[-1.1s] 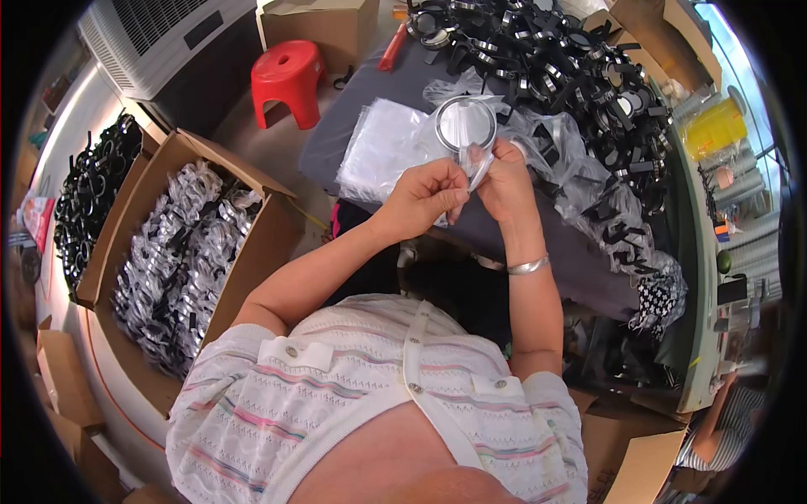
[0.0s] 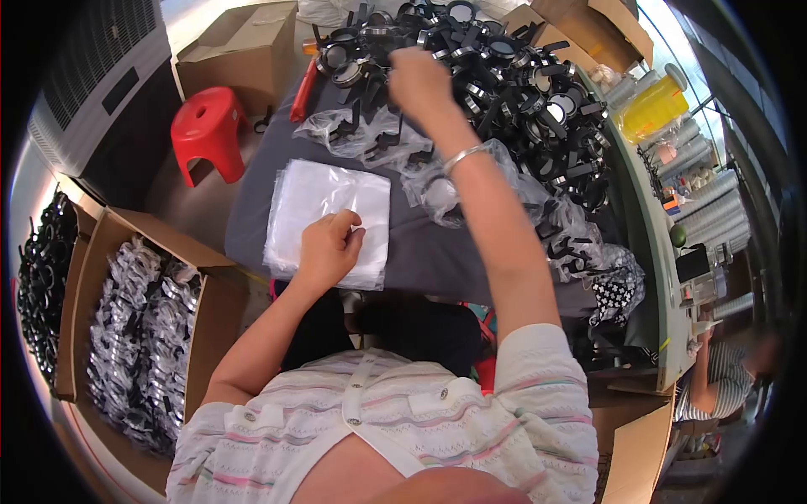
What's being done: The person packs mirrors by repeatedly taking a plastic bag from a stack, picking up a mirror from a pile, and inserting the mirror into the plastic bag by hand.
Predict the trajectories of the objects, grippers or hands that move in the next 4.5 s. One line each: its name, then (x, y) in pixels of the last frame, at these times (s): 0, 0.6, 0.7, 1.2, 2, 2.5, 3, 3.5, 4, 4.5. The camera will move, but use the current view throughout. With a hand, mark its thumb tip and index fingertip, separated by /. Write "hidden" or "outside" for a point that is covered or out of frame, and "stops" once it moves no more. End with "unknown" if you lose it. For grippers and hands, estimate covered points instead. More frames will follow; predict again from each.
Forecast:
round mirror with black handle: hidden hidden (497, 74) (441, 240) (442, 254) (439, 249) (443, 249) (411, 213) (407, 192) (380, 205)
left hand: (359, 232)/(354, 226) (360, 232)/(356, 226) (360, 233)/(357, 226) (383, 242)/(361, 236) (367, 231)/(360, 227) (370, 219)/(356, 223) (350, 214)/(348, 212) (352, 211)/(352, 211) (355, 210)/(347, 210) (312, 180)/(309, 185)
right hand: (400, 73)/(400, 68) (480, 82)/(483, 80) (490, 74)/(494, 74) (452, 233)/(449, 224) (436, 274)/(442, 260) (444, 273)/(447, 260) (451, 262)/(455, 258) (407, 230)/(405, 231) (409, 214)/(402, 199) (381, 210)/(377, 213)

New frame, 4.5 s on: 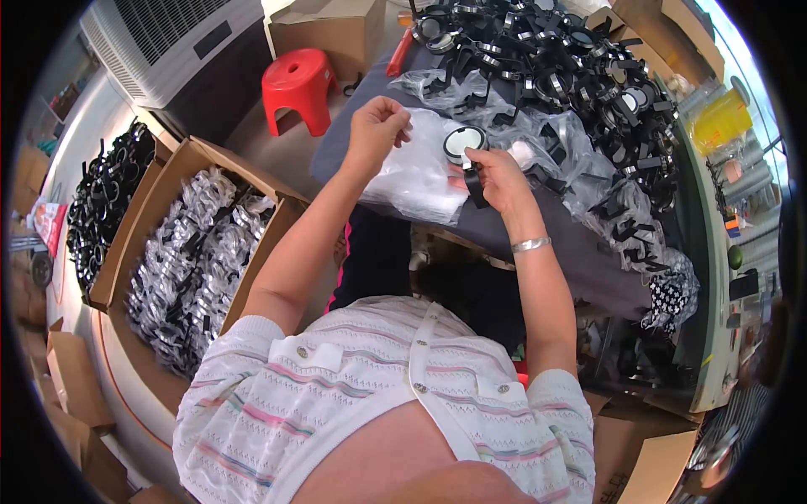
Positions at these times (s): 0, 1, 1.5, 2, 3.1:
round mirror with black handle: (465, 145) (444, 129) (459, 102) (460, 94) (459, 81)
clear plastic bag: (414, 157) (444, 141) (456, 98) (460, 89) (459, 81)
left hand: (407, 113)/(403, 116) (437, 186)/(441, 182) (438, 171)/(435, 159) (447, 178)/(443, 161) (436, 171)/(432, 169)
right hand: (465, 150)/(462, 154) (446, 141)/(446, 134) (457, 99)/(461, 98) (458, 100)/(456, 98) (593, 88)/(602, 87)

